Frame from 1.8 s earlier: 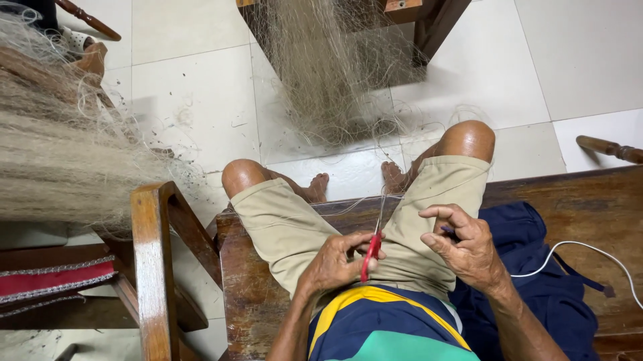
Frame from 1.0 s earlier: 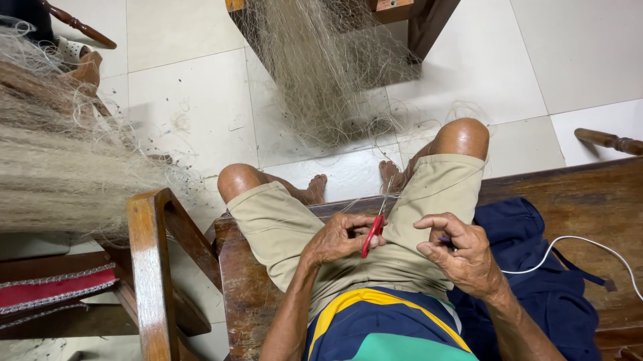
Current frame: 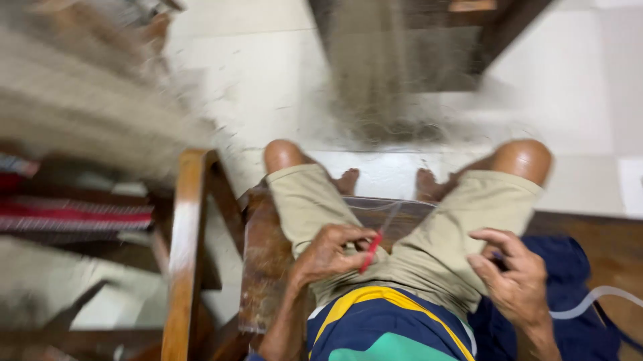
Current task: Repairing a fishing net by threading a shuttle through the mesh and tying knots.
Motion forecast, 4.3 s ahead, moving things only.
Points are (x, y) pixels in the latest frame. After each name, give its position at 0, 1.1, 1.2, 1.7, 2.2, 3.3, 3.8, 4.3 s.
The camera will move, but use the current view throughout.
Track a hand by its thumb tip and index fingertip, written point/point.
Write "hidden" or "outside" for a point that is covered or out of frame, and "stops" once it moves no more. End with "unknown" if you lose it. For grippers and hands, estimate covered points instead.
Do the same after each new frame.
red-handled scissors: (377, 241) (188, 211) (188, 210) (185, 213) (186, 216) stops
dark blue netting shuttle: (497, 261) (543, 246) (548, 245) (529, 243) (521, 239) (545, 287) hidden hidden
thin pale net line: (377, 206) (377, 206) (377, 206) (377, 206) (377, 206) (413, 208) (413, 205) (410, 201)
left hand: (370, 256)/(378, 233) (192, 224)/(174, 223) (192, 225)/(173, 225) (187, 228)/(172, 226) (188, 230)/(174, 225) (411, 208)/(412, 199) (390, 198)/(403, 194) (358, 198)/(378, 197)
right hand: (472, 255)/(474, 237) (534, 249)/(528, 242) (540, 251)/(532, 242) (524, 246)/(514, 240) (515, 243)/(506, 236) (546, 291)/(556, 283) unknown

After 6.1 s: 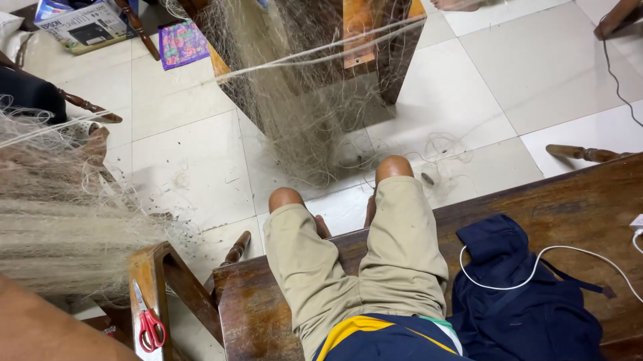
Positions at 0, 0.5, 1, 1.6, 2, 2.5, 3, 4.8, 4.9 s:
thin pale net line: hidden (356, 144) (395, 215) (409, 229) (309, 280) (333, 251) (358, 223) (416, 248) (396, 268)

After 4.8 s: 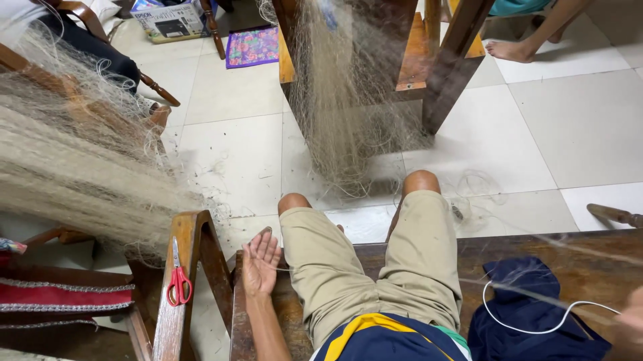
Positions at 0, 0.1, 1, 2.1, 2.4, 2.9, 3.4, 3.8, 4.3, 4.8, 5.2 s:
thin pale net line: (442, 278) (426, 285) (328, 288) (302, 280) (364, 268) (366, 261) (366, 266) (371, 261) (380, 254) (374, 267) (375, 268)
left hand: (242, 239)/(257, 230) (247, 251)/(259, 242) (292, 259)/(297, 239) (225, 300)/(240, 262) (270, 272)/(283, 253) (245, 271)/(273, 267) (256, 259)/(271, 257) (204, 273)/(223, 274) (215, 267)/(228, 273) (233, 267)/(246, 271) (240, 267)/(250, 274)

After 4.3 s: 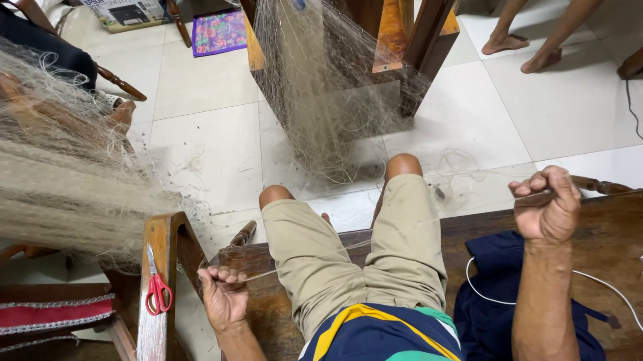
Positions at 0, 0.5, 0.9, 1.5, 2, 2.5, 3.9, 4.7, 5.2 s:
thin pale net line: (367, 242) (362, 253) (363, 254) (383, 256) (388, 257) (467, 217) (332, 266) (355, 268) (355, 271)
left hand: (198, 268)/(212, 274) (218, 265)/(231, 269) (225, 264)/(237, 271) (223, 274)/(230, 277) (208, 287)/(218, 290) (243, 264)/(234, 260) (152, 308)/(182, 304) (207, 272)/(228, 274) (215, 275)/(231, 275)
right hand: (553, 167)/(548, 176) (488, 205)/(481, 206) (496, 212)/(495, 208) (523, 210)/(525, 205) (563, 201)/(551, 204) (563, 183)/(549, 187) (439, 206)/(437, 206) (478, 219)/(476, 214) (470, 234)/(462, 227)

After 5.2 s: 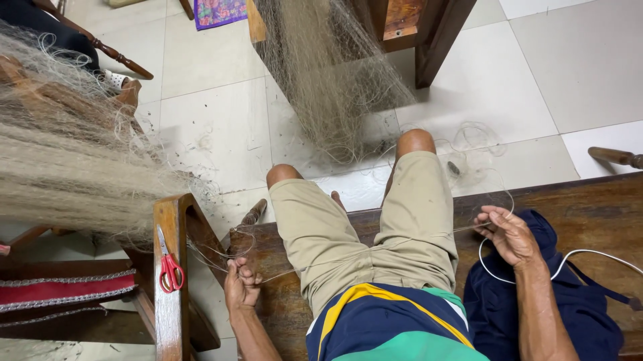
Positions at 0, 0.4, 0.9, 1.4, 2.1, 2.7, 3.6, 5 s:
thin pale net line: (367, 251) (377, 231) (425, 220) (438, 212) (438, 212) (388, 241) (362, 228) (360, 218)
left hand: (227, 254)/(243, 254) (262, 259)/(265, 255) (297, 260)/(289, 231) (344, 199)/(336, 184) (291, 202)/(281, 182) (352, 232)/(395, 217) (221, 249)/(231, 238) (217, 246)/(229, 242)
right hand: (490, 213)/(482, 205) (509, 205)/(506, 199) (545, 200)/(540, 192) (545, 199)/(533, 195) (518, 194)/(509, 191) (404, 236)/(389, 234) (496, 184)/(490, 184) (499, 187)/(499, 190)

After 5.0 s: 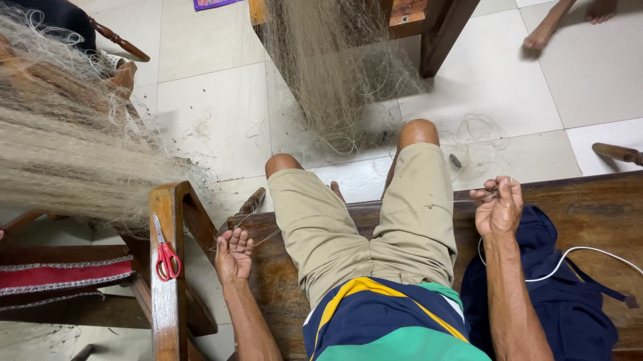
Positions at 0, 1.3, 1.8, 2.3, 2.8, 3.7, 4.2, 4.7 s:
thin pale net line: (362, 205) (352, 209) (332, 204) (346, 203) (351, 201) (422, 199) (414, 201) (413, 184)
left hand: (217, 229)/(229, 225) (264, 206)/(280, 205) (180, 234)/(192, 226) (172, 229)/(185, 228) (173, 224)/(186, 225) (222, 228)/(232, 217) (159, 197)/(170, 178) (193, 112)/(225, 117)
right hand: (504, 176)/(504, 179) (433, 188)/(424, 190) (475, 161)/(470, 163) (524, 149)/(526, 155) (534, 143)/(536, 150) (491, 192)/(489, 191) (472, 197)/(471, 196) (450, 196)/(446, 198)

